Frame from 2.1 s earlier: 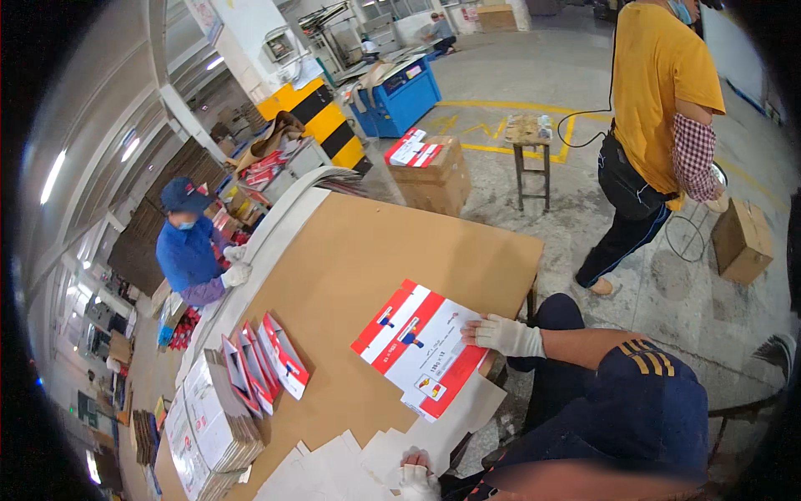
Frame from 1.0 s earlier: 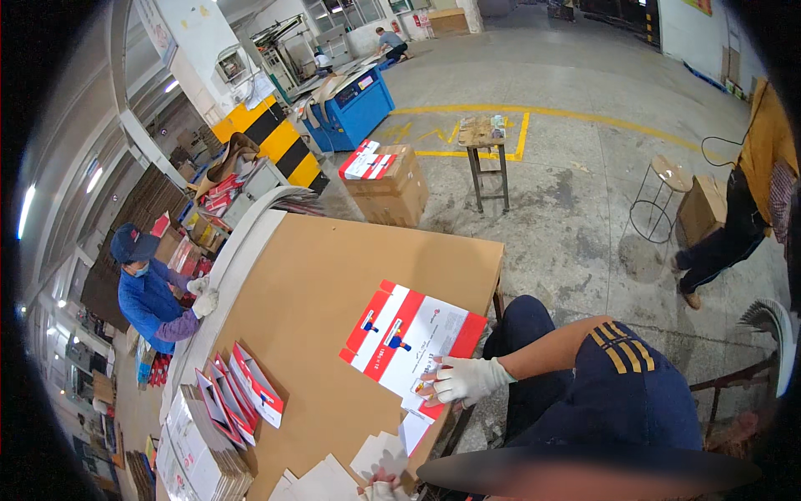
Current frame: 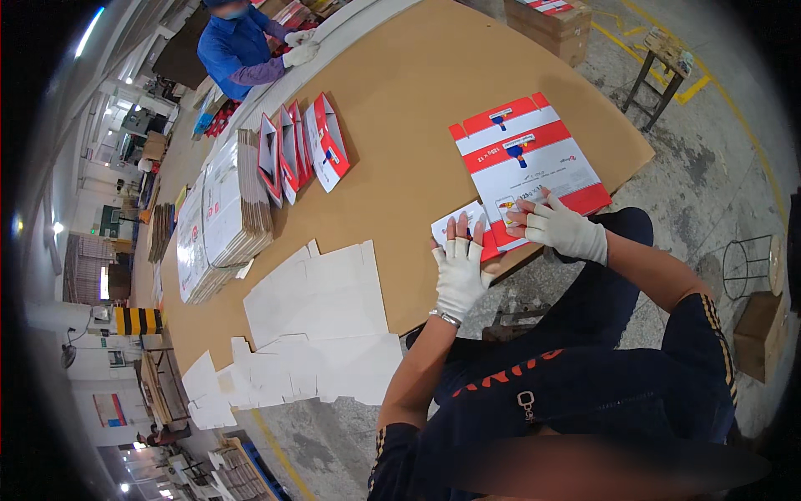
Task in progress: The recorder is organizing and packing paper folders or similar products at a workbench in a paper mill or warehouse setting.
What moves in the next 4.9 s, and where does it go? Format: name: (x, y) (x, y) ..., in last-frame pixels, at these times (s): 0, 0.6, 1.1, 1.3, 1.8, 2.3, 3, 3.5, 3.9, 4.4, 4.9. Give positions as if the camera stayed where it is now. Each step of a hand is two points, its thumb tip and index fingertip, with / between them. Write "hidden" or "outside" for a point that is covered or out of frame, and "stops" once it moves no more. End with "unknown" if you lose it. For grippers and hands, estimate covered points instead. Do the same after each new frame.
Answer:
red and white printed carton: (526, 175) (526, 174) (525, 183) (489, 177) (344, 123) stops
red and white printed carton: (319, 313) (319, 313) (319, 313) (319, 313) (319, 313) (320, 269) (465, 219) (500, 190) (512, 177) (506, 175) (523, 175)
left hand: (497, 265)/(476, 223) (497, 259)/(479, 222) (491, 223)/(462, 202) (518, 310)/(486, 270) (412, 393)/(384, 380) (414, 318)/(407, 295) (428, 290)/(424, 265) (439, 266)/(436, 239) (409, 289)/(403, 264) (439, 252)/(426, 222) (461, 233)/(458, 218)
right hand: (536, 237)/(515, 228) (539, 248)/(519, 240) (548, 290)/(550, 271) (554, 254)/(552, 238) (358, 134)/(362, 127) (341, 332)/(329, 324) (536, 250)/(531, 250) (581, 219)/(570, 214) (596, 192)/(587, 184) (610, 168)/(598, 163) (613, 199)/(594, 180)

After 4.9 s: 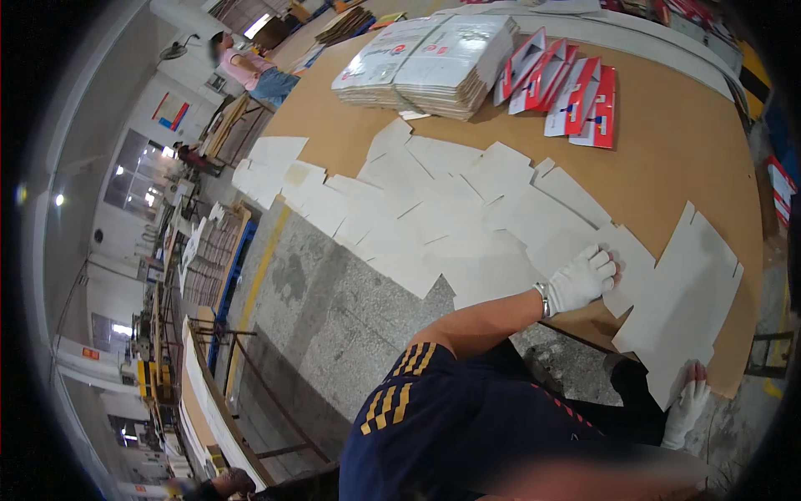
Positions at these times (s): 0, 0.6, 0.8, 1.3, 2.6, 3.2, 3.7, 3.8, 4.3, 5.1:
red and white printed carton: (670, 301) (715, 256) (718, 201) (663, 147) (602, 248) (613, 249) (639, 288) (645, 295) (647, 294) (675, 341)
red and white printed carton: (532, 232) (531, 234) (523, 225) (477, 205) (467, 186) stops
left hand: (604, 286)/(616, 275) (493, 327)/(509, 289) (476, 311)/(490, 283) (418, 311)/(415, 289) (450, 257)/(443, 250) (467, 269)/(435, 225) (536, 295)/(543, 287) (547, 301)/(553, 293) (572, 333)/(585, 322) (620, 367)/(645, 334)
right hand: (686, 390)/(694, 364) (743, 334)/(749, 312) (767, 309)/(769, 293) (755, 254)/(760, 239) (642, 318)/(637, 306) (638, 333)/(639, 315) (659, 375)/(661, 363) (660, 382)/(665, 371) (660, 381)/(680, 365) (629, 366)/(628, 356)

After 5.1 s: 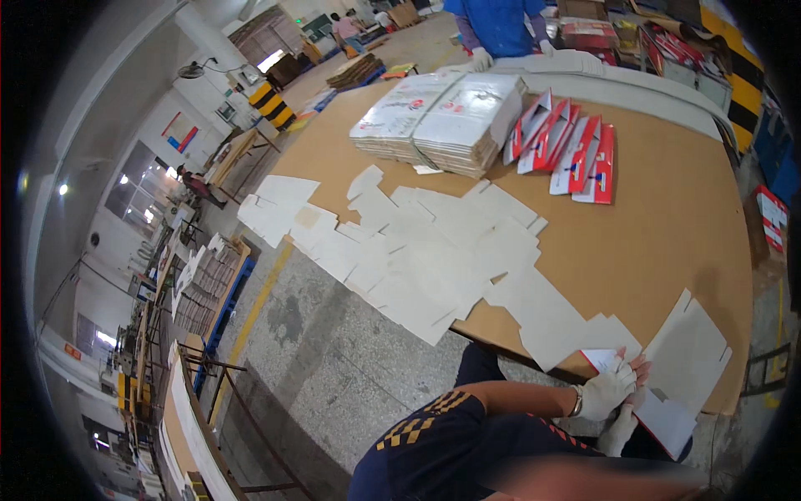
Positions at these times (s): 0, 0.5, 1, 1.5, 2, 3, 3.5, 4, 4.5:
red and white printed carton: (670, 369) (629, 307) (647, 311) (646, 312) (646, 323) (652, 325) stops
left hand: (618, 399)/(641, 365) (594, 416)/(603, 380) (537, 357)/(549, 351) (573, 344)/(578, 315) (514, 345)/(530, 328) (564, 346)/(585, 313) (574, 356)/(594, 326) (575, 355)/(590, 322) (599, 331)/(605, 297)
right hand: (627, 398)/(625, 389) (642, 374)/(648, 350) (664, 374)/(671, 351) (636, 386)/(651, 352) (599, 385)/(610, 353) (624, 372)/(615, 345) (611, 375)/(607, 354) (609, 375)/(607, 356) (614, 378)/(611, 361)

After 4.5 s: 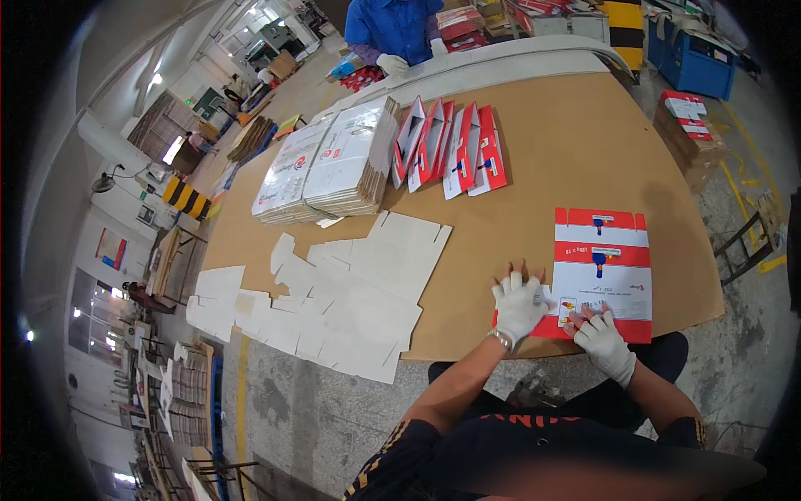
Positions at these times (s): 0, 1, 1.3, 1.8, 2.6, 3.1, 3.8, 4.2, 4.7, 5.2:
red and white printed carton: (598, 276) (527, 144) (486, 150) stops
red and white printed carton: (388, 276) (388, 276) (388, 276) (385, 276) (374, 277) (445, 304) (565, 304) (568, 289) (611, 302) (557, 275)
left hand: (546, 306)/(539, 273) (414, 350)/(380, 328) (419, 363)/(374, 341) (409, 372)/(360, 347) (410, 372)/(381, 355) (416, 365)/(366, 353) (485, 341)/(478, 333) (535, 355)/(532, 343) (567, 363)/(576, 319) (555, 379)/(561, 337)
right hand: (582, 342)/(570, 328) (544, 161)/(547, 161) (449, 268)/(434, 248) (421, 360)/(389, 328) (390, 310)/(376, 296) (524, 332)/(501, 324) (621, 362)/(617, 344) (613, 342)/(636, 324) (577, 369)/(570, 366) (601, 327)/(594, 302)

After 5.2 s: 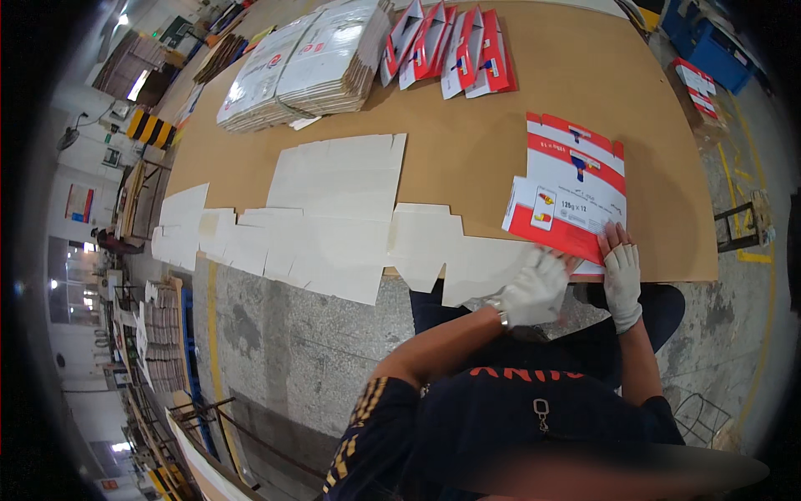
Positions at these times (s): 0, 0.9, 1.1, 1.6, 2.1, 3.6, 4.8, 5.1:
red and white printed carton: (569, 194) (587, 193) (581, 200) (589, 208) (589, 205) (589, 202) (503, 50) (503, 50)
left hand: (553, 308)/(563, 264) (508, 259)/(506, 222) (513, 284)/(502, 224) (449, 257)/(408, 226) (490, 250)/(494, 217) (532, 217)/(518, 176) (360, 288)/(348, 272) (380, 282)/(373, 270)
right hand: (606, 260)/(603, 232) (608, 271)/(611, 235) (554, 287)/(554, 249) (559, 292)/(558, 255) (575, 274)/(558, 250) (569, 284)/(558, 267) (526, 93)/(527, 75) (393, 267)/(372, 258)

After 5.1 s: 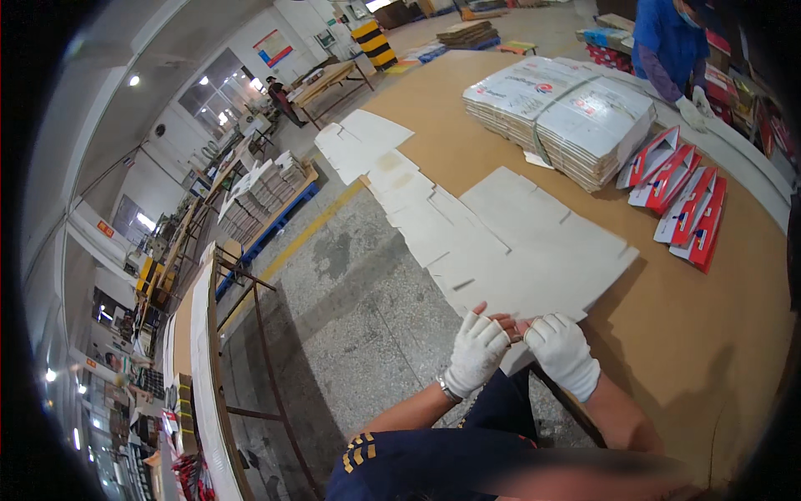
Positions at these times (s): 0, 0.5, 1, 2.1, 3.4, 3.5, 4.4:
red and white printed carton: (541, 257) (546, 264) (597, 319) (667, 412) (669, 458) (672, 458) (675, 394)
left hand: (508, 343)/(514, 332) (526, 377)/(529, 340) (520, 378)/(526, 341) (576, 406)/(598, 397) (599, 468)/(644, 453) (600, 467)/(644, 452) (563, 418)/(590, 404)
right hand: (530, 343)/(524, 324) (579, 313)/(577, 298) (629, 408)/(628, 401) (648, 498)/(653, 493) (601, 470)/(613, 456) (598, 471)/(610, 455) (654, 464)/(668, 445)

